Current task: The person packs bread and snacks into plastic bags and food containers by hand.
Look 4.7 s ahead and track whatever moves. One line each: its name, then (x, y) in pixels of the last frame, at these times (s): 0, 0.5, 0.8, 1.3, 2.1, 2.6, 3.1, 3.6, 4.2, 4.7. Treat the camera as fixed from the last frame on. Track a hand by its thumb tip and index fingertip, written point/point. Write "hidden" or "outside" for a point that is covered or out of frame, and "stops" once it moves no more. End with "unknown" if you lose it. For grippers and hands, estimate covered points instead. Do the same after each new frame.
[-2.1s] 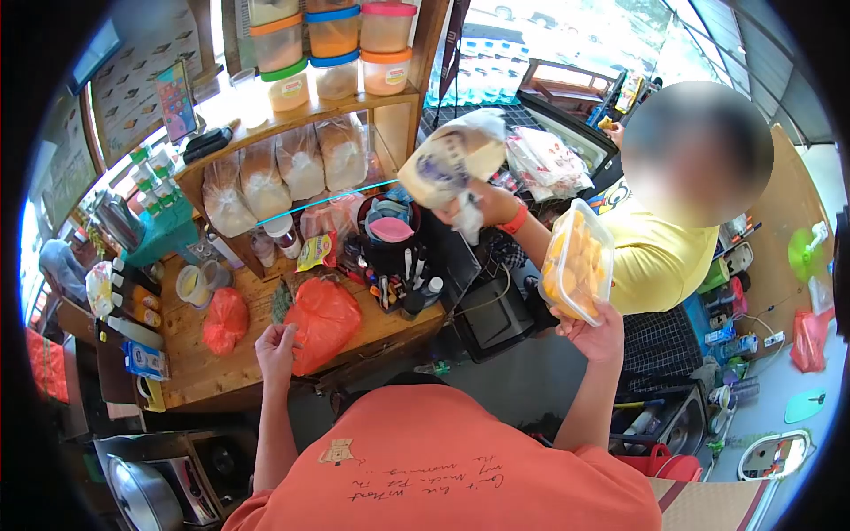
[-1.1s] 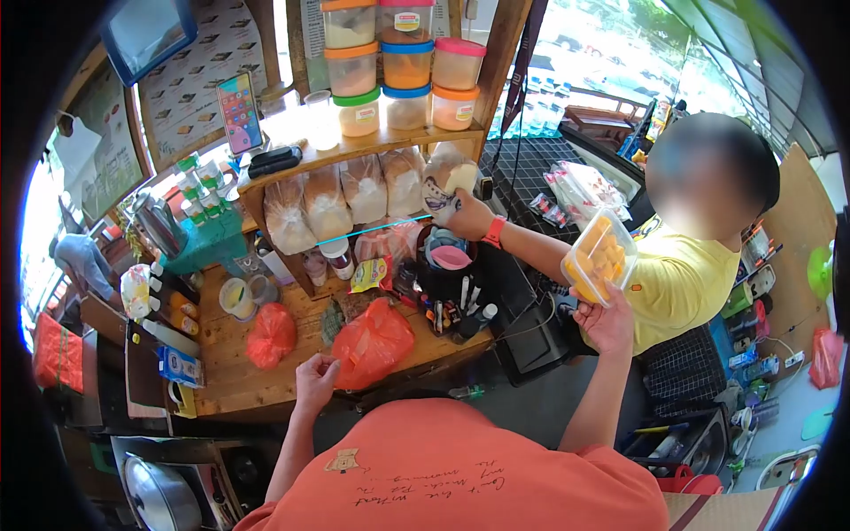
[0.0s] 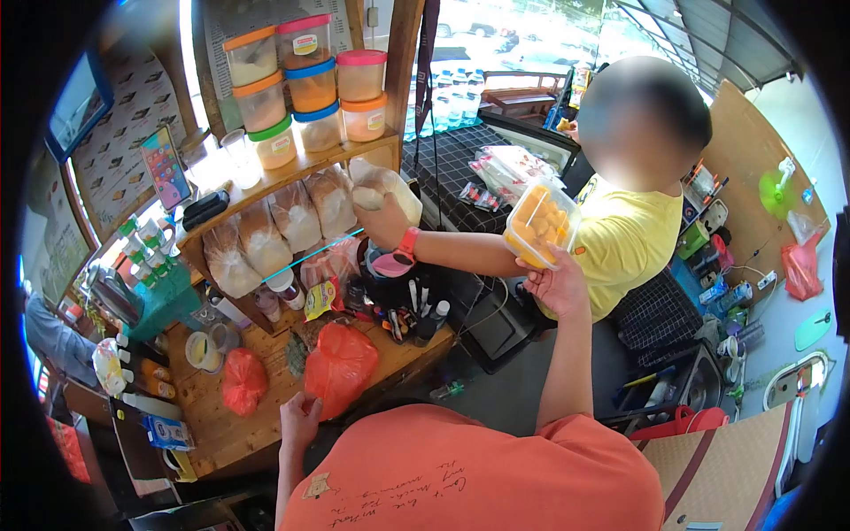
large red plastic bag with a box inside: (340, 366) (340, 366) (341, 364) (340, 365) (339, 363) (335, 368) (306, 388) (296, 393) (244, 404) hidden
small red plastic bag of fried snacks: (243, 381) (243, 381) (243, 381) (243, 381) (243, 381) (243, 381) (243, 381) (238, 371) (160, 376) (206, 373)
left hand: (319, 402)/(313, 403) (326, 402)/(320, 403) (329, 401)/(321, 403) (332, 401)/(326, 403) (346, 402)/(339, 403) (302, 415)/(310, 414) (189, 370)/(198, 369) (234, 385)/(231, 380) (146, 377)/(146, 373) (186, 377)/(183, 373)
right hand: (554, 243)/(532, 246) (555, 243)/(531, 246) (558, 241)/(534, 243) (563, 245)/(540, 247) (457, 286)/(448, 299) (328, 361)/(329, 324) (330, 339)/(327, 344) (272, 345)/(267, 341) (201, 349)/(199, 347) (217, 369)/(218, 336)

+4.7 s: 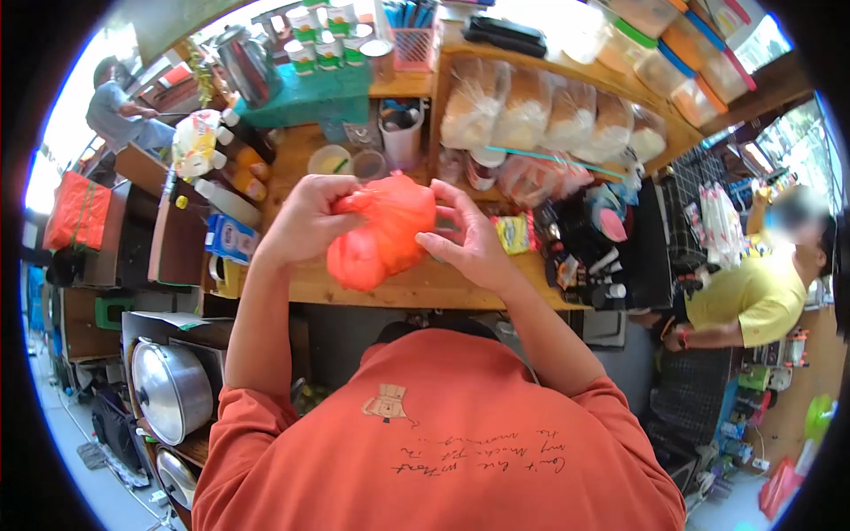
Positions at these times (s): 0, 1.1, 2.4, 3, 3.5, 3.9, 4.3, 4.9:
small red plastic bag of fried snacks: (385, 226) (481, 285) (480, 285) (482, 287) stops
left hand: (360, 221)/(357, 213) (486, 284)/(481, 274) (476, 287)/(474, 281) stops
right hand: (424, 237)/(433, 188) (491, 286)/(494, 279) (485, 286)/(488, 280) (484, 284)/(487, 276) (483, 289)/(484, 280) (480, 286)/(482, 282) (481, 282)/(486, 275) (481, 275)/(486, 275)

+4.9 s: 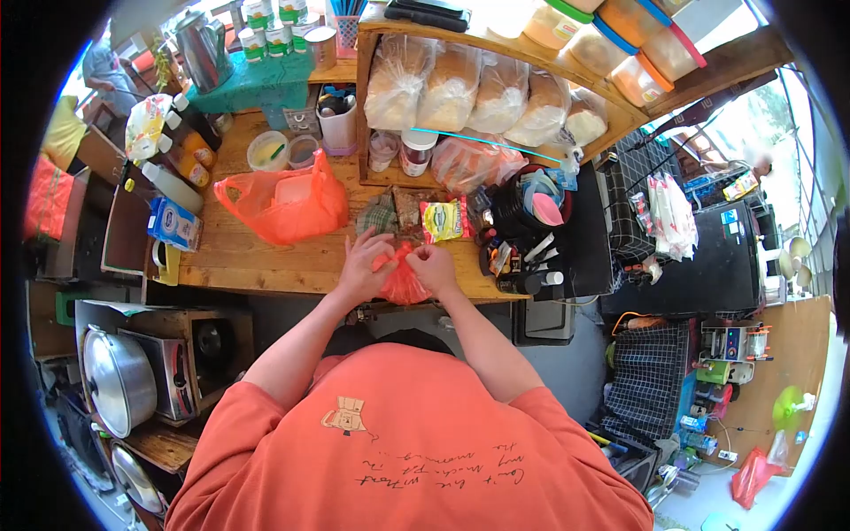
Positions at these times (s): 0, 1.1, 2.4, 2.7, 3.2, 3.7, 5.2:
small red plastic bag of fried snacks: (404, 276) (407, 264) (431, 266) (410, 271) (417, 278) (410, 276) (408, 271)
left hand: (394, 267)/(390, 260) (393, 255)/(392, 247) (414, 264)/(416, 257) (375, 279)/(369, 275) (413, 312)/(408, 264) (383, 296)/(389, 227) (352, 315)/(327, 281)
right hand: (405, 258)/(411, 259) (403, 263)/(409, 252) (463, 273)/(458, 265) (461, 277)/(454, 272) (461, 278)/(454, 273) (475, 276)/(469, 283) (467, 262)/(451, 262)

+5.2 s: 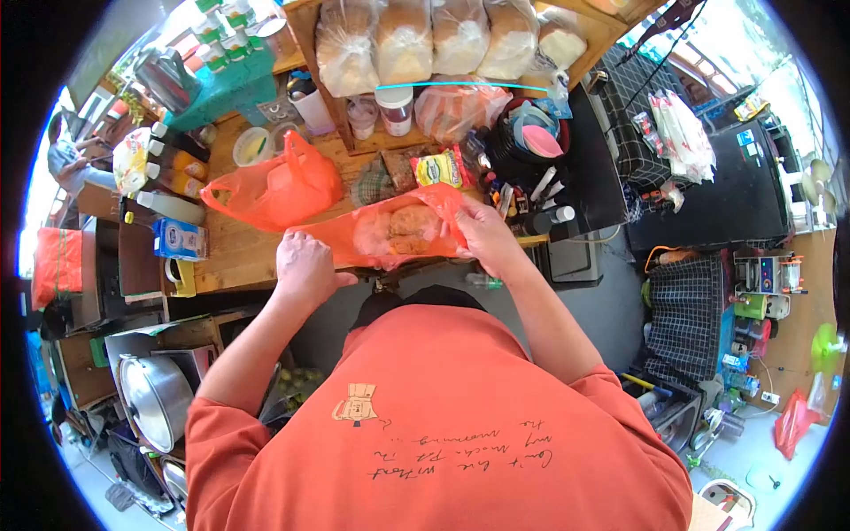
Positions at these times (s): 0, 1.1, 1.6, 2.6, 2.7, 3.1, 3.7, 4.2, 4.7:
small red plastic bag of fried snacks: (394, 228) (384, 208) (386, 229) (391, 218) (392, 218) (395, 224) (404, 223) (399, 226) (381, 237)
left hand: (348, 284)/(318, 256) (374, 184)/(383, 187) (400, 203)/(413, 198) (395, 186)/(398, 197) (391, 184)/(395, 194) (385, 191)/(395, 195) (387, 205)/(390, 196) (365, 261)/(372, 249) (376, 234)/(372, 232)
right hand: (453, 207)/(437, 210) (405, 170)/(409, 165) (358, 175)/(342, 139) (414, 168)/(413, 158) (406, 174)/(406, 154) (402, 203)/(396, 206) (392, 173)/(392, 190) (442, 175)/(439, 177) (362, 221)/(363, 223)

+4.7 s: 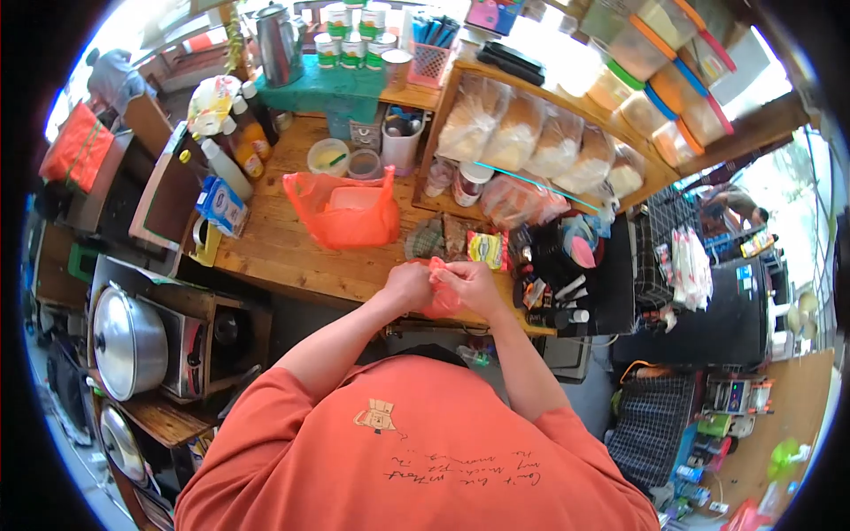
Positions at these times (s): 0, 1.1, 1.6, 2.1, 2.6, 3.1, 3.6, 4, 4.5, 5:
large red plastic bag with a box inside: (347, 212) (379, 208) (374, 216) (347, 209) (284, 229) (271, 186) stops
blue and white milk carton: (222, 207) (222, 207) (222, 207) (222, 207) (222, 207) (223, 207) (230, 215) (275, 274) (344, 331) (305, 342)
left hand: (430, 288)/(426, 284) (358, 190)/(356, 192) (338, 170)/(326, 142) (291, 177)/(297, 174) (223, 162)/(240, 161) (211, 180)/(196, 181) (214, 206)/(202, 212) (245, 290)/(233, 283) (335, 420)/(272, 397) (277, 495)/(206, 442)
right hand: (437, 274)/(434, 276) (444, 183)/(430, 179) (416, 173)/(402, 166) (353, 157)/(342, 164) (231, 164)/(243, 167) (307, 223)/(309, 215) (428, 290)/(426, 295) (358, 302)/(357, 309) unknown

